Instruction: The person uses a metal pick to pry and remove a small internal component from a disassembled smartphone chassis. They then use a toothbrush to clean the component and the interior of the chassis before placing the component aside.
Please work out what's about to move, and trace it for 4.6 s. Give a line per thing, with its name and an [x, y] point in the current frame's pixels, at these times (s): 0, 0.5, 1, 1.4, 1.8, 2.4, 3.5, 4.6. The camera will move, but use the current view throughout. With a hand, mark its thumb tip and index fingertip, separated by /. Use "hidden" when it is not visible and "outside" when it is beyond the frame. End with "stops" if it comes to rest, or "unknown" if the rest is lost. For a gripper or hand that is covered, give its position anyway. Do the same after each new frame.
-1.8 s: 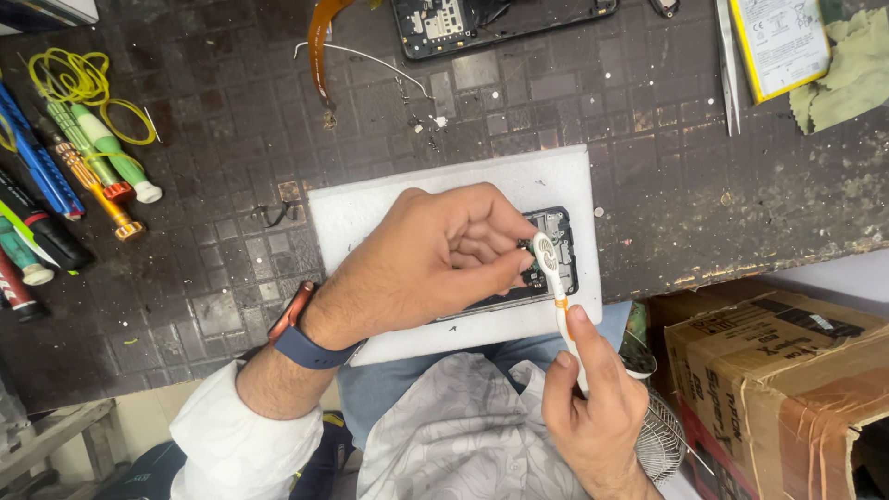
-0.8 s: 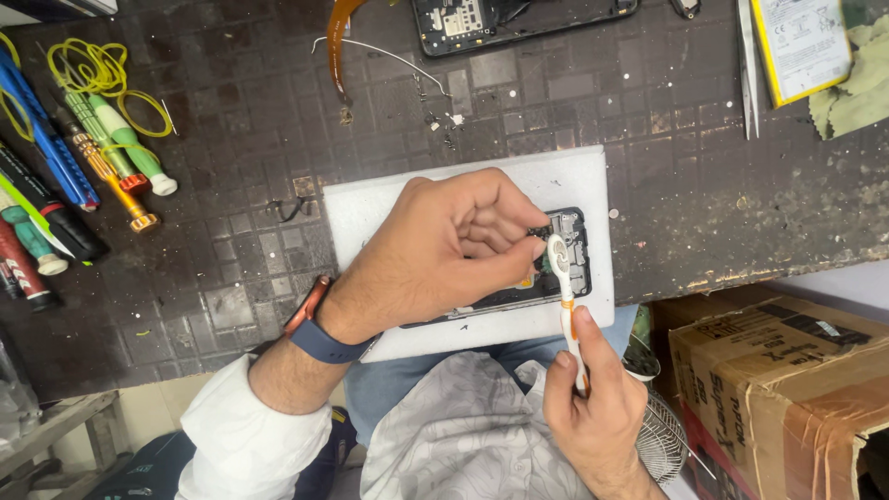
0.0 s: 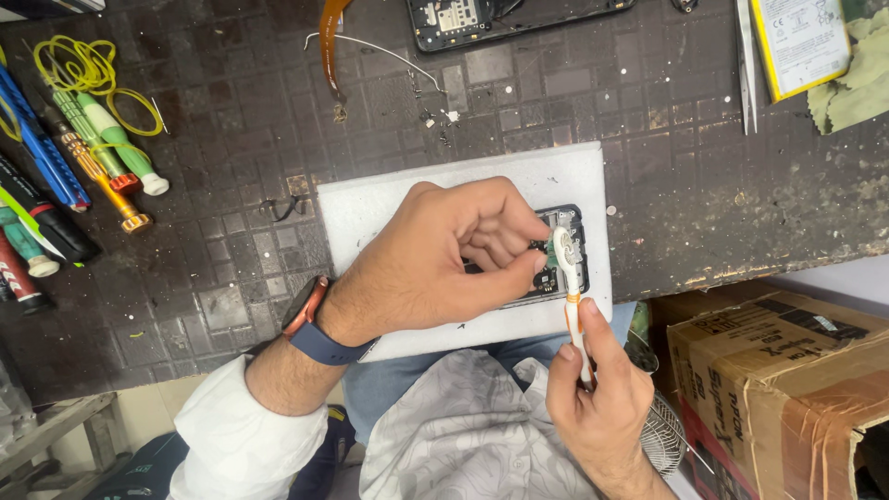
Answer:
white and orange toothbrush: [574, 299] [575, 308] [568, 320] [608, 307] [661, 305] [766, 41] [759, 20] [679, 284]
black loudspeaker module: [685, 4] [685, 4] [685, 4] [685, 4] [685, 4] [685, 4] hidden [534, 232]
small charging port circuit board: [543, 247] [546, 254] [542, 239] [548, 256] [553, 266] [548, 270] [572, 244] [572, 244]
left hand: [535, 266]/[538, 241] [538, 269]/[539, 248] [533, 257]/[531, 236] [541, 268]/[548, 248] [541, 279]/[562, 265] [543, 282]/[563, 264] [548, 269]/[551, 210] [537, 266]/[539, 241]
right hand: [573, 344]/[596, 302] [572, 350]/[598, 312] [570, 360]/[592, 321] [609, 363]/[632, 323] [641, 360]/[675, 328] [736, 135]/[749, 112] [718, 83]/[705, 65] [661, 319]/[699, 277]

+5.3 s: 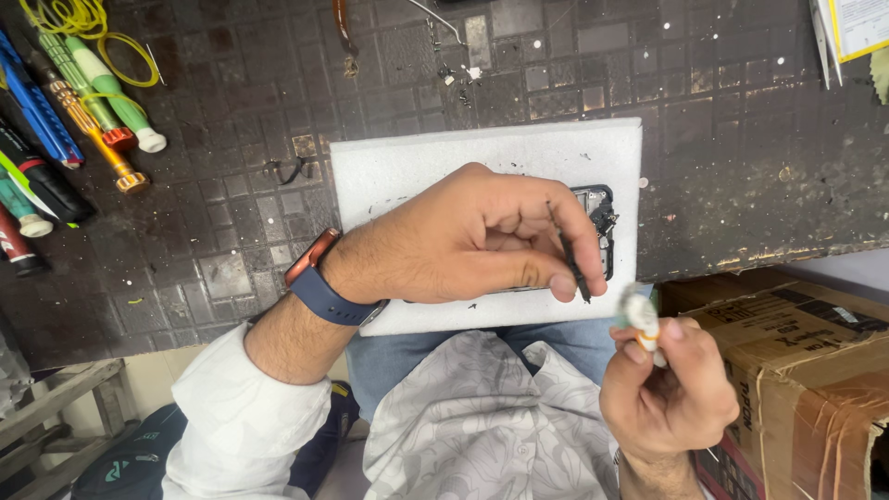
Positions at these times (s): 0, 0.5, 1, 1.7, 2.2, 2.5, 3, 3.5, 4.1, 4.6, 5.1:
white and orange toothbrush: [649, 337] [620, 318] [607, 320] [599, 336] [628, 326] [599, 339] [560, 337] [612, 317] [692, 301] [678, 355] [644, 350]
black loudspeaker module: [575, 267] [576, 224] [573, 224] [571, 236] [570, 239] [572, 231] [573, 225] [574, 227] [587, 225] [560, 261] [558, 255]
left hand: [567, 281]/[588, 271] [572, 258]/[582, 250] [564, 259]/[568, 258] [563, 261]/[575, 264] [566, 267]/[584, 261] [563, 264]/[585, 259] [562, 257]/[574, 251] [565, 264]/[551, 259] [564, 270]/[591, 204] [554, 291]/[570, 258] [554, 288]/[567, 259]
right hand: [645, 335]/[678, 325] [622, 333]/[640, 310] [607, 333]/[623, 313] [604, 347]/[618, 331] [620, 341]/[648, 323] [609, 357]/[612, 332] [577, 362]/[574, 333] [618, 334]/[635, 312] [671, 310]/[734, 292] [565, 380]/[666, 319] [582, 372]/[635, 327]

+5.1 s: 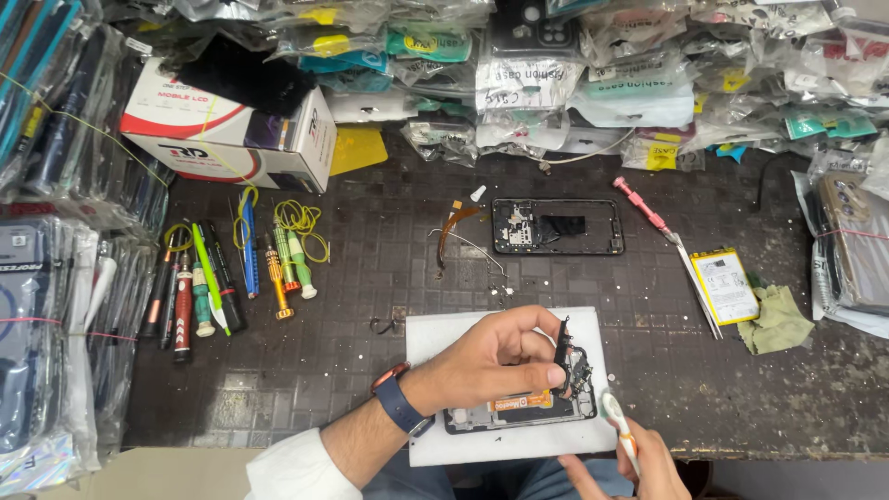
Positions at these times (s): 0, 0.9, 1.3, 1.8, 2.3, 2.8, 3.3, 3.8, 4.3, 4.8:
white and orange toothbrush: [628, 439] [599, 241] [609, 301] [591, 271] [593, 230] [598, 246] [598, 223] [593, 240] [613, 215] [601, 218]
black loudspeaker module: [561, 350] [534, 304] [519, 266] [528, 248] [523, 221] stops
left hand: [557, 377]/[568, 353] [528, 320]/[542, 304] [513, 282]/[530, 272] [516, 275]/[537, 260] [514, 255]/[536, 234] [516, 255]/[536, 234] [513, 250]/[530, 233] stops
right hand: [571, 455]/[621, 417] [598, 218]/[592, 198] [578, 279]/[605, 250] [578, 247]/[617, 226] [573, 217]/[611, 196] [585, 227]/[609, 201] [583, 207]/[609, 178] [579, 228]/[609, 193] [587, 204]/[622, 169] [576, 208]/[616, 174]

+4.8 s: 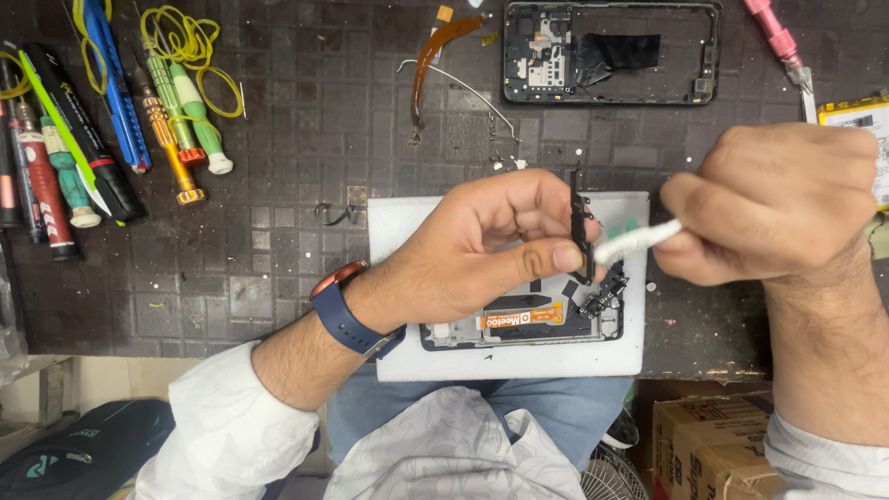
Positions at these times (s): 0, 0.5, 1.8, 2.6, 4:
white and orange toothbrush: [661, 232] [659, 253] [643, 254] [670, 254] [686, 236]
black loudspeaker module: [579, 225] [574, 221] [577, 230] [583, 241] [587, 252]
left hand: [571, 261]/[577, 243] [567, 258]/[570, 238] [571, 261]/[580, 244] [570, 272]/[571, 259] [579, 284]/[576, 270]
right hand: [636, 219]/[680, 186] [641, 236]/[675, 206] [630, 224]/[666, 206] [646, 251]/[678, 205] [654, 237]/[690, 184]

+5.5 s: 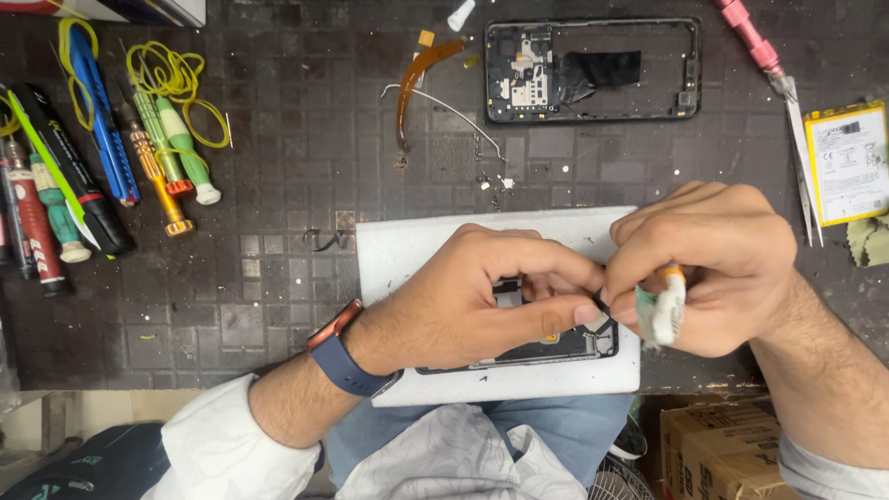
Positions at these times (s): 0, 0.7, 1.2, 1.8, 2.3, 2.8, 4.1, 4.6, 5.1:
white and orange toothbrush: [672, 281] [737, 285] [712, 314] [751, 218] [641, 245] [660, 146] [712, 44] stops
black loudspeaker module: [600, 301] [591, 270] [584, 267] [593, 267] [567, 254] [610, 289] [589, 284] [606, 313] [667, 110]
left hand: [583, 320]/[601, 292] [561, 281]/[564, 258] [559, 288]/[572, 242] [557, 280]/[575, 232] [559, 282]/[580, 238] [565, 298]/[582, 255] [563, 296]/[574, 264] [567, 313]/[575, 283] [558, 305]/[543, 281]
right hand: [610, 300]/[621, 282] [617, 304]/[656, 285] [596, 307]/[634, 287] [700, 220]/[697, 172] [613, 256]/[587, 257] [729, 142]/[687, 107] [634, 290]/[603, 256] [658, 334]/[625, 289] [717, 105]/[702, 95]

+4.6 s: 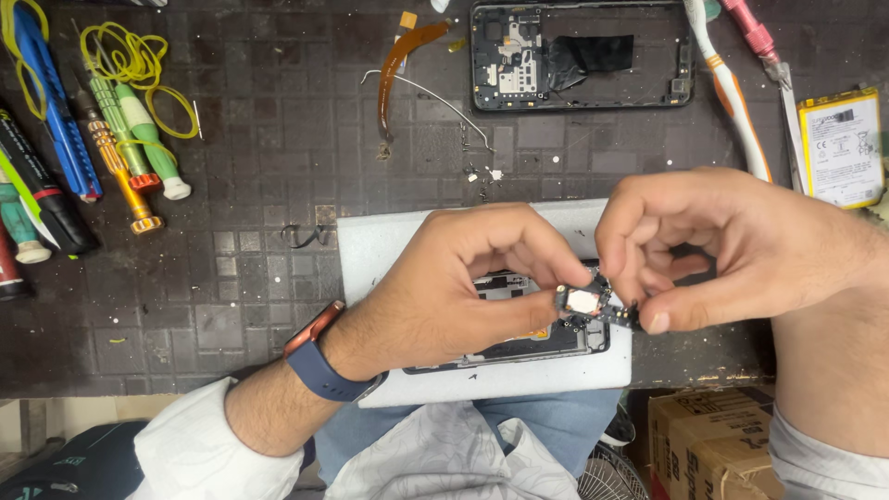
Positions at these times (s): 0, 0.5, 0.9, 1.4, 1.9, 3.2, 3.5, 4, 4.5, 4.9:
white and orange toothbrush: [718, 69] [718, 69] [718, 69] [718, 69] [718, 69] [718, 69] [718, 69] [730, 101] [761, 69] [768, 56]
black loudspeaker module: [597, 306] [660, 97] [618, 139] [613, 134] [624, 130] [618, 135] stops
amber flex cable: [390, 64] [390, 64] [390, 64] [390, 64] [309, 51] [340, 64] [367, 97] stops
left hand: [561, 309]/[569, 277] [553, 302]/[537, 276] [494, 191]/[464, 177] [395, 128]/[362, 127] [334, 83]/[312, 101] [370, 106]/[344, 133] [282, 103]/[252, 143] [259, 106]/[231, 145] [250, 115]/[219, 155] [258, 128]/[226, 168]
right hand: [651, 327]/[619, 282] [713, 91]/[698, 80] [657, 129]/[652, 106] [656, 119]/[661, 96] [662, 98]/[669, 84] [712, 56]/[716, 68] [754, 60]/[759, 87] [727, 126]/[759, 122] [756, 94]/[780, 90] [709, 99]/[743, 54]

